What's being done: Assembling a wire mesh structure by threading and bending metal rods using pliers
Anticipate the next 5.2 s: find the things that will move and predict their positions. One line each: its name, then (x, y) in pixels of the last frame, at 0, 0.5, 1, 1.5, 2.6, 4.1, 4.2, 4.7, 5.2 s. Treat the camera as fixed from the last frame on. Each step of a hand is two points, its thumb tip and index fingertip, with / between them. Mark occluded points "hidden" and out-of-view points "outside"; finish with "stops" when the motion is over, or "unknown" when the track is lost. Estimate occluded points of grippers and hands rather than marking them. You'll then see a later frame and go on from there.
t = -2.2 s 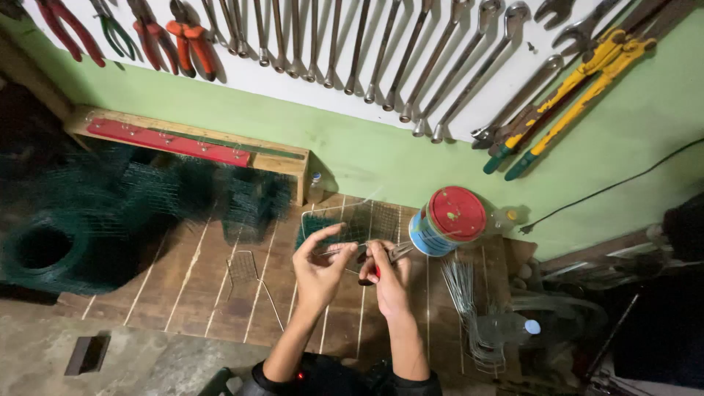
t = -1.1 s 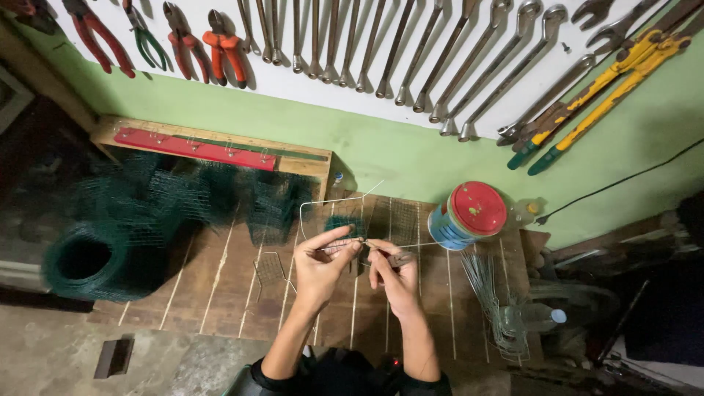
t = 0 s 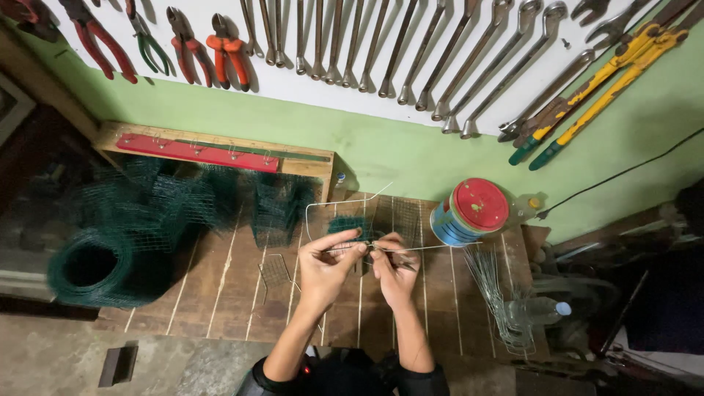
red and black long-nose pliers: (394, 262) (387, 260) (368, 273) (365, 271) (368, 272) (385, 251) (384, 251) (376, 262) (399, 237)
right hand: (374, 251)/(375, 245) (378, 243)/(377, 242) (376, 259)/(359, 265) (372, 248)/(357, 260) (378, 247)/(354, 257) (368, 252)/(378, 237) (372, 249)/(378, 240) (370, 255)/(366, 251) (371, 262)/(381, 236)

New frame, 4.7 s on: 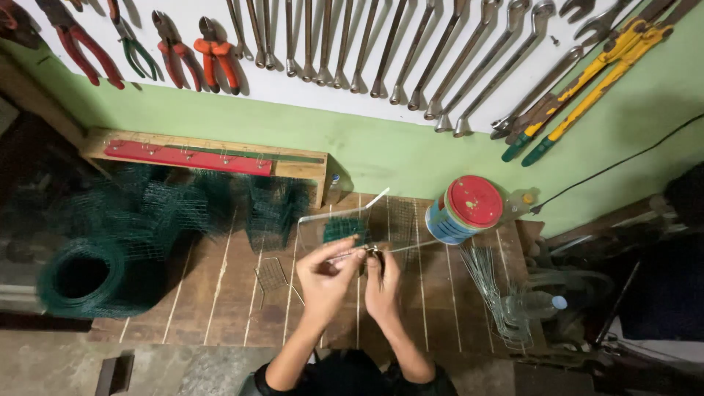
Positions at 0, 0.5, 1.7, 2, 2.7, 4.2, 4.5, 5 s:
bent metal rod frame with wire mesh: (345, 231) (355, 233) (346, 230) (343, 226) (397, 225) (417, 223) stops
red and black long-nose pliers: (376, 262) (399, 237) (382, 257) (385, 263) (424, 262) (446, 272) (430, 267) (434, 267)
left hand: (358, 255)/(353, 241) (358, 255)/(358, 238) (360, 255)/(355, 240) (354, 249)/(335, 216) (390, 247)/(389, 215) (434, 249)/(431, 222) (437, 252)/(433, 229) (440, 251)/(436, 230)
right hand: (371, 255)/(366, 251) (372, 262)/(381, 236) (371, 249)/(378, 254) (370, 259)/(377, 252) (425, 243)/(413, 246) (456, 257)/(437, 247) (435, 257)/(422, 260) (440, 255)/(428, 257)

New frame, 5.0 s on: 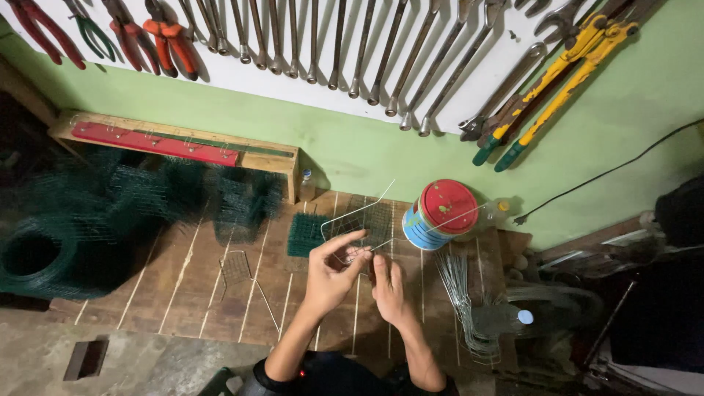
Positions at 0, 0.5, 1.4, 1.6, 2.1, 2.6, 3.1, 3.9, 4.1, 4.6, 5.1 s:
bent metal rod frame with wire mesh: (355, 228) (354, 228) (361, 233) (351, 232) (357, 237) (360, 247) (359, 248) (364, 240) (370, 249) (372, 248) (354, 233)
red and black long-nose pliers: (377, 273) (384, 263) (386, 255) (383, 258) (385, 261) (386, 264) (385, 263) (394, 248) (392, 247) (392, 248) (383, 266)
left hand: (367, 254)/(365, 231) (364, 259)/(361, 231) (361, 263)/(361, 235) (361, 265)/(357, 237) (362, 266)/(358, 240) (363, 268)/(360, 249) (365, 268)/(363, 250) (361, 266)/(363, 237) (362, 269)/(368, 244) (361, 270)/(367, 245) (364, 263)/(358, 239)
right hand: (382, 260)/(373, 261) (376, 256)/(375, 247) (371, 263)/(376, 247) (371, 262)/(374, 248) (370, 261)/(374, 247) (374, 271)/(379, 246) (375, 270)/(378, 249) (368, 269)/(380, 250) (369, 275)/(378, 250) (369, 276)/(378, 251) (371, 261)/(372, 258)

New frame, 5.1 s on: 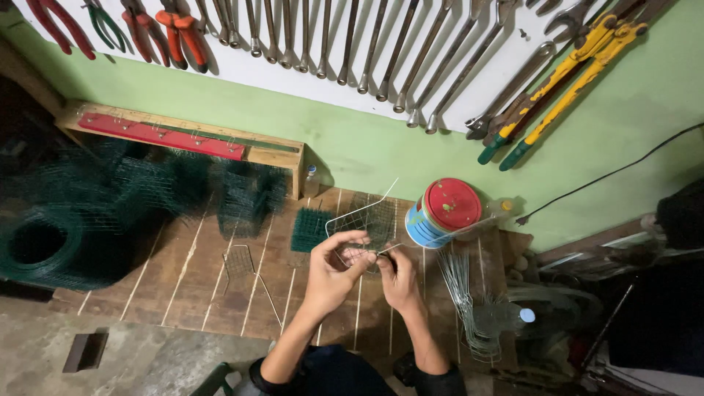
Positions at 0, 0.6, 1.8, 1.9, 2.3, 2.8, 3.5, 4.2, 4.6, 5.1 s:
bent metal rod frame with wire mesh: (361, 228) (337, 227) (320, 210) (319, 209) (319, 211) (315, 215) (301, 211) (293, 216) (305, 215) (301, 237)
red and black long-nose pliers: (389, 262) (378, 255) (347, 247) (346, 247) (345, 248) (339, 249) (339, 240) (306, 262) (315, 262) (313, 270)
left hand: (371, 258)/(366, 233) (348, 250)/(344, 229) (295, 232)/(295, 220) (295, 233)/(293, 217) (299, 244)/(296, 217) (296, 247)/(295, 226) (277, 239)/(256, 208) (285, 245)/(283, 232) (292, 243)/(289, 226) (284, 249)/(291, 240)
right hand: (378, 257)/(378, 254) (361, 241)/(360, 246) (330, 232)/(327, 238) (328, 234)/(328, 243) (327, 232)/(329, 244) (320, 235)/(322, 249) (323, 234)/(325, 227) (298, 253)/(302, 249) (309, 252)/(309, 257) (320, 254)/(310, 268)

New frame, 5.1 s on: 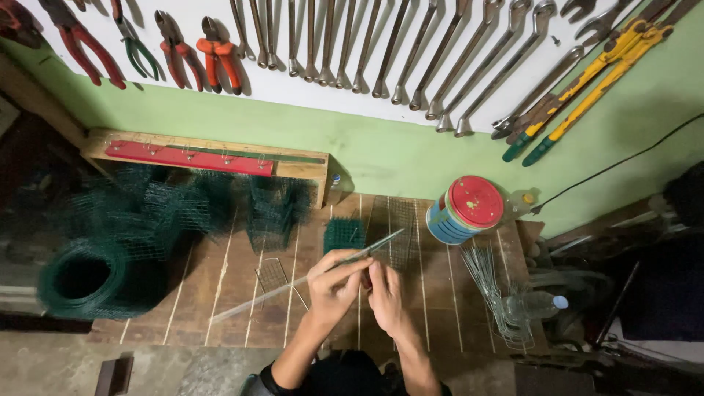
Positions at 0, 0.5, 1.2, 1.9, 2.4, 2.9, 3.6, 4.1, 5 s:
bent metal rod frame with wire mesh: (363, 252) (371, 233) (370, 234) (397, 239) (419, 252) (418, 241) (425, 240) (442, 240) (437, 245)
red and black long-nose pliers: (370, 282) (388, 259) (385, 265) (413, 256) (435, 254) (436, 272) (461, 266) (471, 271) (464, 280)
left hand: (358, 266)/(366, 257) (362, 266)/(362, 245) (361, 265)/(358, 251) (385, 265)/(387, 248) (407, 273)/(410, 255) (422, 270)/(417, 252) (421, 257)/(415, 233) (436, 276)/(432, 248) (424, 268)/(424, 252)
right hand: (375, 265)/(365, 280) (368, 263)/(378, 245) (368, 264)/(372, 255) (391, 270)/(402, 248) (415, 284)/(421, 258) (425, 268)/(425, 258) (449, 271)/(447, 259) (465, 252)/(459, 264) (461, 262)/(454, 259)

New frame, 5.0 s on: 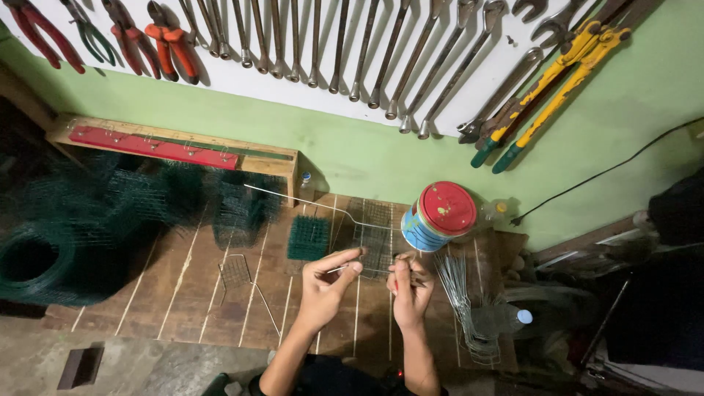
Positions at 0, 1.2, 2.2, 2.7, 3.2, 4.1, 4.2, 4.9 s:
bent metal rod frame with wire mesh: (376, 245) (377, 243) (369, 244) (353, 229) (312, 229) (291, 225) (289, 225) (298, 228)
red and black long-nose pliers: (404, 283) (403, 280) (398, 281) (373, 270) (330, 274) (309, 265) (310, 264) (319, 264)
left hand: (358, 268)/(360, 252) (364, 276)/(361, 248) (351, 265)/(351, 247) (344, 268)/(333, 235) (302, 259)/(282, 244) (277, 250)/(257, 235) (276, 252)/(257, 236) (288, 252)/(270, 252)
right hand: (402, 264)/(397, 261) (404, 259)/(393, 271) (393, 262)/(387, 261) (376, 249)/(367, 260) (328, 252)/(321, 253) (292, 261)/(291, 253) (293, 258)/(293, 251) (307, 252)/(308, 250)

